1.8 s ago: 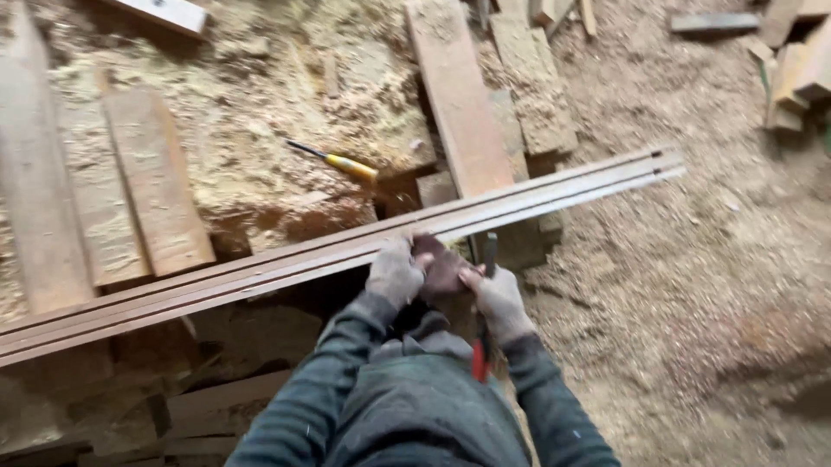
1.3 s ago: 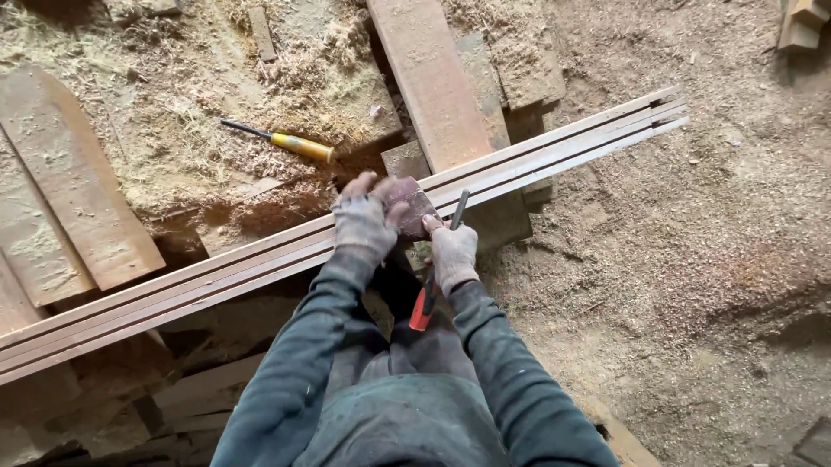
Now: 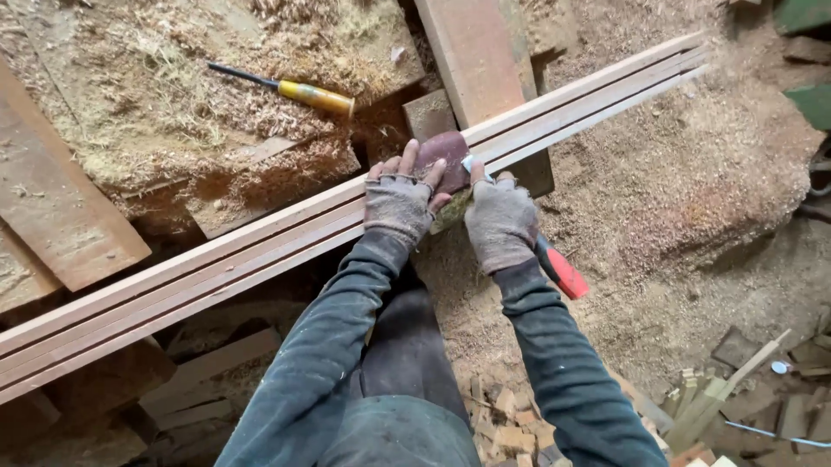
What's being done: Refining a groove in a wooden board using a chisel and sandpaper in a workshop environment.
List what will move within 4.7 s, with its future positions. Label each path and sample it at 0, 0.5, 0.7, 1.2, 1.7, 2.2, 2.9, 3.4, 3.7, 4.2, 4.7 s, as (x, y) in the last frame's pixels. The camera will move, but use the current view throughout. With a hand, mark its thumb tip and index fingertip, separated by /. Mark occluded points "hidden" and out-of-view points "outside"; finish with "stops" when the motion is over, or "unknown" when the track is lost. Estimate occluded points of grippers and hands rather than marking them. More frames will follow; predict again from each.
red-handled chisel: (523, 230) (521, 231) (515, 240) (511, 247) (514, 250) (507, 250) (513, 231) (521, 227) (511, 234) (524, 223) (514, 233)
right hand: (480, 212)/(475, 175) (474, 210)/(476, 174) (474, 213)/(472, 175) (471, 217)/(467, 178) (468, 224)/(466, 185) (470, 221)/(462, 186) (475, 209)/(472, 172) (475, 208)/(473, 169) (472, 209)/(468, 174) (479, 205)/(473, 173) (475, 211)/(468, 174)

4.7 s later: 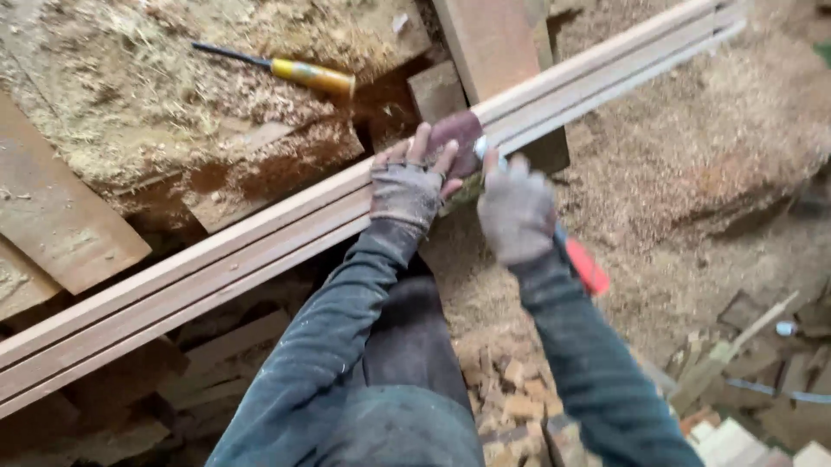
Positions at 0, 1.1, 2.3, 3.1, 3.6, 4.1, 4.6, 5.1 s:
red-handled chisel: (540, 217) (523, 273) (545, 227) (547, 212) (503, 237) (486, 237) (501, 210) (498, 211)
right hand: (497, 194)/(489, 153) (532, 228)/(521, 202) (490, 203)/(486, 165) (544, 156)/(539, 145) (488, 199)/(491, 166) (480, 207)/(481, 163) (489, 186)/(493, 147) (489, 190)/(490, 149)

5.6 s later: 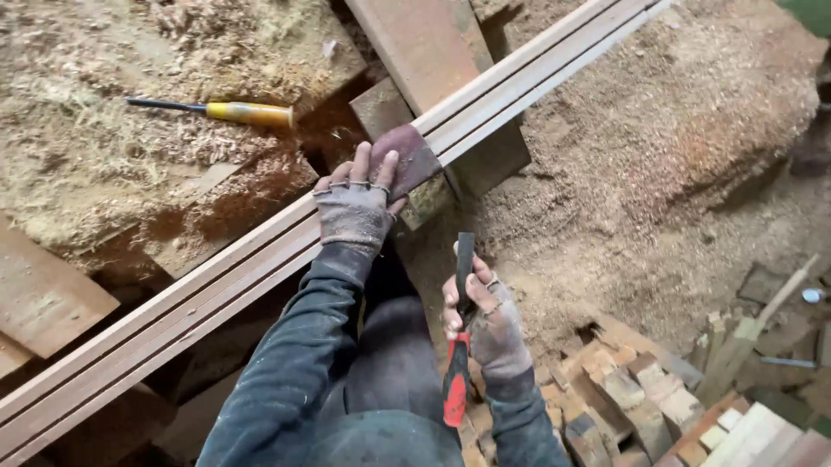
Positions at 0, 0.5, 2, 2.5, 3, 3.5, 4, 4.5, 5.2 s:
red-handled chisel: (461, 330) (454, 331) (491, 236) (491, 235) (492, 232) (493, 227) (495, 229) (290, 111) (83, 95)
maroon sandpaper piece: (405, 158) (404, 165) (401, 164) (404, 157) (401, 158) (404, 154) (403, 161) (408, 159) (414, 139)
left hand: (400, 207)/(392, 160) (400, 206)/(392, 160) (402, 204)/(393, 155) (402, 205)/(395, 155) (403, 206)/(397, 155) (402, 204)/(395, 153) (404, 198)/(396, 152) (401, 192)/(385, 157) (379, 163)/(374, 163)
right hand: (468, 281)/(459, 248) (466, 283)/(441, 254) (437, 211)/(426, 172) (436, 212)/(429, 172) (439, 203)/(427, 170) (436, 204)/(425, 166) (441, 195)/(427, 166) (206, 126)/(162, 114) (253, 130)/(249, 104)

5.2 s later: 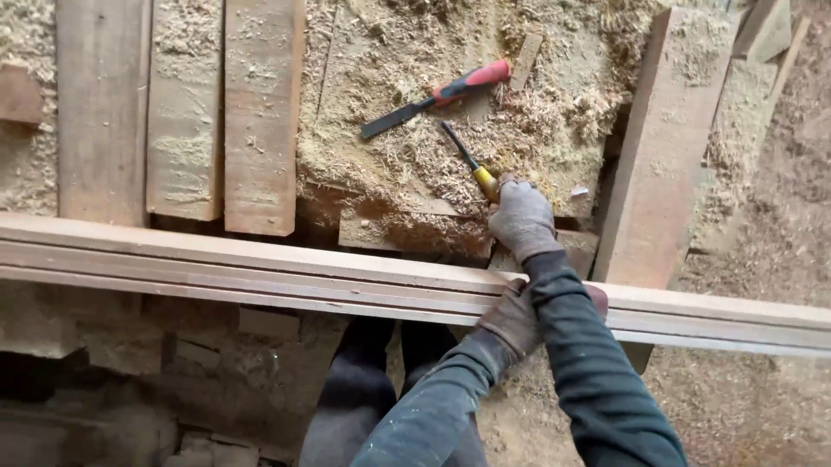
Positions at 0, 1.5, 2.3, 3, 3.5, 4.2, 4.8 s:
yellow-handled chisel: (484, 179) (615, 408) (610, 420) (626, 407) (631, 404) (654, 385) outside
maroon sandpaper piece: (591, 302) (583, 313) (576, 315) (576, 311) (579, 304) (583, 296) (587, 319)
left hand: (549, 294)/(540, 287) (554, 343)/(581, 308) (568, 342)/(581, 308) (567, 344)/(580, 308) (567, 344)/(580, 307) (567, 338)/(580, 301) (571, 340)/(582, 295)
right hand: (493, 207)/(504, 188) (592, 392)/(597, 347) (599, 381)/(604, 348) (597, 371)/(606, 341) (600, 368)/(607, 339) (620, 355)/(620, 335) (639, 445)/(613, 418)

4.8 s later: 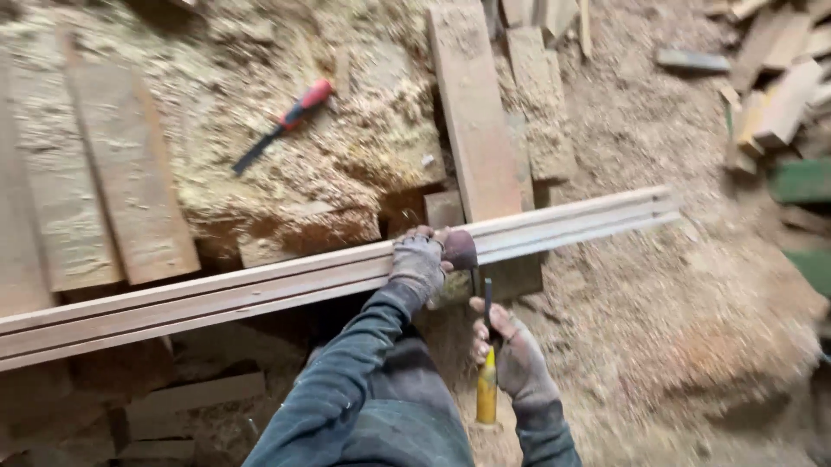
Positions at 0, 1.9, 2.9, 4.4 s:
yellow-handled chisel: (487, 353) (293, 143) stops
orange-handled chisel: hidden hidden (382, 441) (508, 313)
maroon sandpaper piece: (457, 249) hidden (429, 295) (448, 248)
right hand: (491, 312)/(472, 303) (247, 313)/(246, 289) (378, 424)/(363, 415) (477, 301)/(473, 264)

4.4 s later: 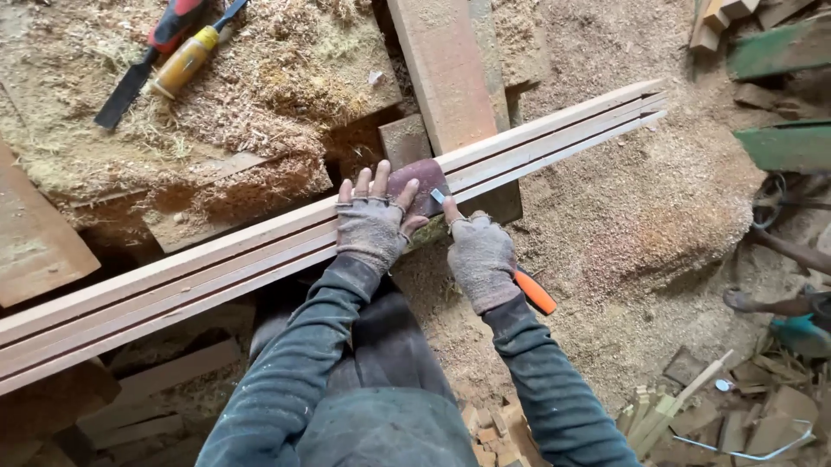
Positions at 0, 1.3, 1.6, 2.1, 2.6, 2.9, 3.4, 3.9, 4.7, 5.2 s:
orange-handled chisel: (495, 253) (472, 271) (475, 261) (472, 264) (471, 270) (475, 257) (474, 255) (458, 264) (443, 257) (453, 243)
right hand: (458, 244)/(449, 201) (438, 243)/(434, 209) (438, 236)/(435, 198) (438, 234)/(435, 197) (437, 238)/(434, 199) (438, 233)/(437, 195) (436, 232)/(435, 195) (453, 218)/(451, 205) (435, 235)/(432, 205) (444, 238)/(443, 199)

